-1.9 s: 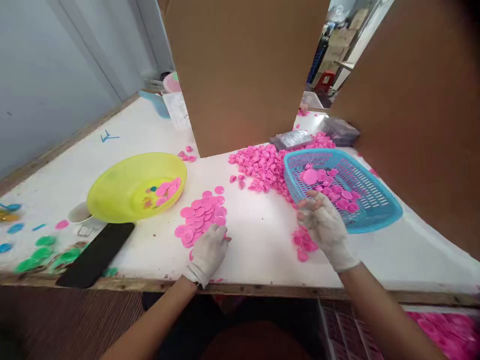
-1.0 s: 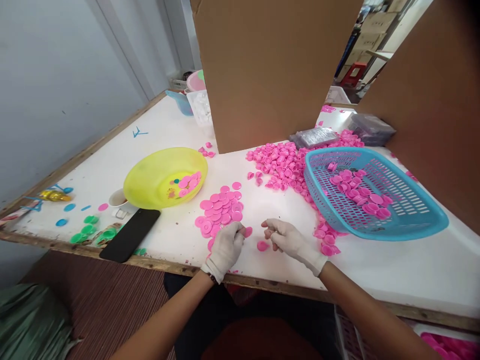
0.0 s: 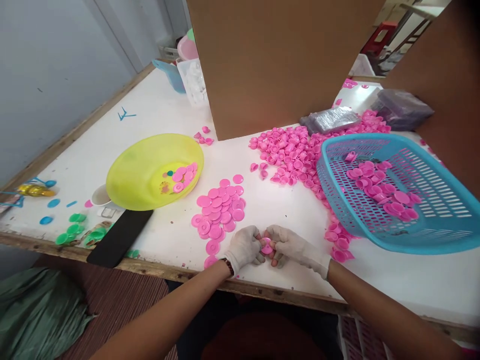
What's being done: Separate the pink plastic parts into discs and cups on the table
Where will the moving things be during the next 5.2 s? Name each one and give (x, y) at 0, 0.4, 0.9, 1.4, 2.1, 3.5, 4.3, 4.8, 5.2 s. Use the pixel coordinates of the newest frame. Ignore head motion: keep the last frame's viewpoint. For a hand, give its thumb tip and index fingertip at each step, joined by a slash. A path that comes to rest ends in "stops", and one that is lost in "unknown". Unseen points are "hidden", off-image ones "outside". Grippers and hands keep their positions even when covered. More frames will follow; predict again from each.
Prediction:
pink plastic disc: hidden hidden hidden hidden (263, 240) (269, 257) hidden hidden hidden
pink plastic cup: hidden hidden hidden (340, 272) (340, 272) (270, 266) hidden hidden hidden
pink plastic disc: hidden hidden hidden hidden hidden hidden hidden (250, 236) (283, 245)
pink plastic cup: hidden hidden hidden hidden hidden hidden (339, 255) (276, 254) (285, 251)
left hand: (266, 241)/(261, 242) (264, 240)/(262, 243) (266, 250)/(263, 242) (235, 224)/(238, 212) (245, 232)/(246, 231) (271, 264)/(267, 256) unknown
right hand: (267, 247)/(267, 243) (266, 244)/(266, 243) (261, 245)/(264, 243) (353, 237)/(345, 221) (281, 249)/(270, 244) (271, 261)/(267, 258) (342, 261)/(334, 254) (286, 256)/(285, 257) (284, 243)/(287, 248)

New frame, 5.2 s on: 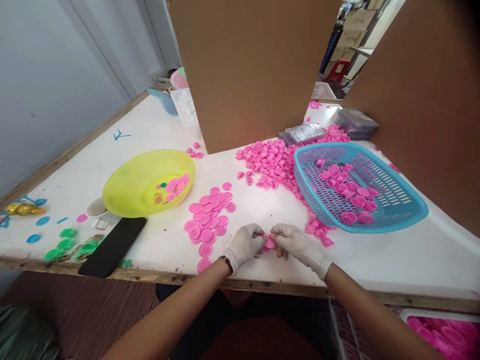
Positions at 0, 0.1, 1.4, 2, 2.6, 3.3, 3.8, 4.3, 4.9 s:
pink plastic disc: (269, 239) (268, 243) (279, 224) hidden hidden hidden hidden hidden hidden
pink plastic cup: (270, 244) (269, 248) (281, 230) hidden hidden hidden hidden hidden hidden
pink plastic disc: hidden hidden hidden hidden (270, 246) (267, 255) (267, 250) hidden hidden
pink plastic cup: hidden hidden hidden (306, 227) (271, 253) (269, 261) (269, 253) hidden hidden
left hand: (267, 238)/(267, 240) (267, 241)/(266, 242) (249, 235)/(245, 232) (227, 223)/(229, 218) (270, 246)/(267, 247) (269, 252)/(266, 253) (268, 256)/(267, 253) unknown
right hand: (269, 237)/(272, 241) (268, 240)/(271, 242) (286, 230)/(286, 226) (311, 238)/(307, 241) (271, 245)/(272, 247) (268, 251)/(270, 253) (268, 252)/(269, 255) (321, 218)/(320, 204) (278, 237)/(268, 227)

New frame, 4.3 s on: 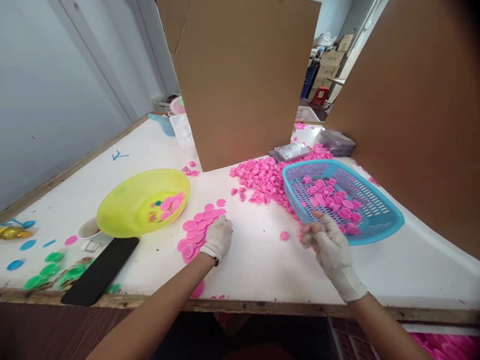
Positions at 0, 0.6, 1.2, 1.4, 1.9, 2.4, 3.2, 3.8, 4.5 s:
pink plastic disc: hidden (234, 234) (258, 253) (259, 252) (260, 244) hidden hidden hidden hidden
pink plastic cup: (284, 236) (284, 236) (260, 261) (260, 260) (261, 248) hidden hidden hidden hidden
pink plastic disc: hidden hidden hidden hidden hidden (221, 251) (255, 245) (242, 256) (244, 255)
pink plastic cup: hidden hidden hidden hidden hidden hidden (257, 251) (244, 263) (245, 260)
right hand: (308, 232)/(308, 218) (270, 253)/(261, 243) (259, 253)/(259, 254) (258, 253)/(257, 254) (267, 242)/(265, 238) (306, 246)/(301, 243) (257, 246)/(260, 248) (242, 257)/(244, 259) (244, 253)/(244, 254)

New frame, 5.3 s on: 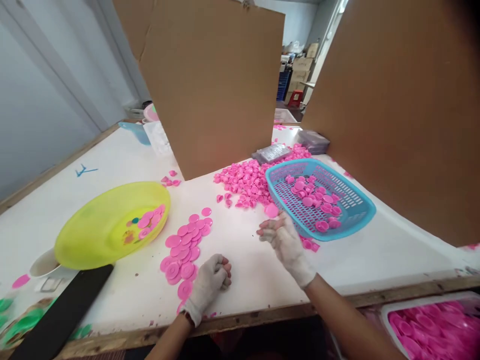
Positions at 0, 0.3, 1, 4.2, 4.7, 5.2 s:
pink plastic cup: hidden hidden hidden (216, 280) (219, 288) (221, 294)
left hand: (231, 266)/(229, 267) (232, 242)/(232, 234) (252, 212)/(251, 205) (216, 261)/(221, 266) (221, 289)/(220, 279) (214, 283)/(217, 286)
right hand: (274, 224)/(273, 216) (314, 259)/(306, 249) (261, 222)/(259, 210) unknown

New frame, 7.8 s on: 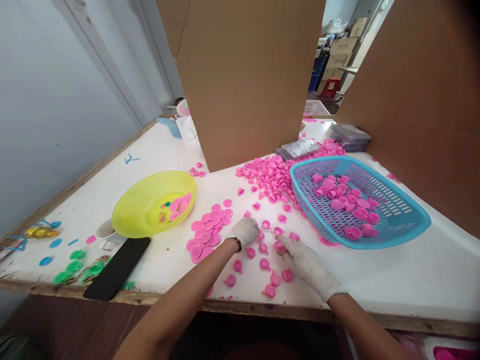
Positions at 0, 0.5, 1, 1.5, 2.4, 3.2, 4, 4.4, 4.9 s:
pink plastic disc: (209, 291) (209, 291) (209, 291) (209, 291) (233, 292) (234, 277) (236, 284) (235, 282) (276, 234)
pink plastic cup: (230, 280) (230, 280) (230, 280) (230, 280) (230, 280) (233, 284) (235, 291) (236, 289) (278, 238)
left hand: (254, 229)/(256, 234) (249, 212)/(245, 210) (243, 213)/(244, 218) (199, 267)/(198, 273) (219, 285)/(220, 293) (226, 279)/(229, 279) (224, 280)/(229, 282) (228, 282)/(229, 278) (201, 275)/(201, 276)
right hand: (286, 254)/(277, 241) (289, 256)/(279, 252) (253, 223)/(247, 220) (255, 227)/(251, 229) (239, 290)/(239, 302) (233, 277)/(232, 280) (236, 281)/(235, 281) (231, 278)/(234, 280) (272, 239)/(268, 238)

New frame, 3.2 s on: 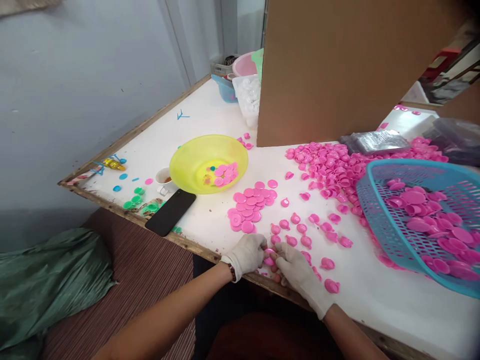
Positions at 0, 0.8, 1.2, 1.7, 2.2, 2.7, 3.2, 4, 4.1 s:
pink plastic disc: (270, 254) (271, 262) (270, 260) (341, 232) hidden hidden hidden hidden hidden
pink plastic cup: (269, 261) (270, 268) (271, 266) (341, 236) hidden hidden hidden hidden hidden
pink plastic disc: hidden hidden hidden (241, 254) (251, 253) (274, 255) (272, 257) (285, 241) hidden
pink plastic cup: (275, 240) (275, 240) (275, 240) (275, 240) (270, 245) (274, 265) (274, 266) (285, 246) hidden
left hand: (265, 254)/(267, 255) (262, 254)/(265, 257) (265, 257)/(265, 253) (241, 242)/(241, 243) (249, 252)/(250, 250) (269, 255)/(268, 255) (270, 261)/(270, 256) (259, 244)/(259, 241) (248, 233)/(251, 234)
right hand: (272, 255)/(269, 257) (273, 259)/(272, 259) (270, 255)/(272, 257) (338, 236)/(327, 233) (278, 264)/(271, 248) (279, 261)/(278, 262) (273, 256)/(275, 258) (284, 247)/(285, 255) unknown

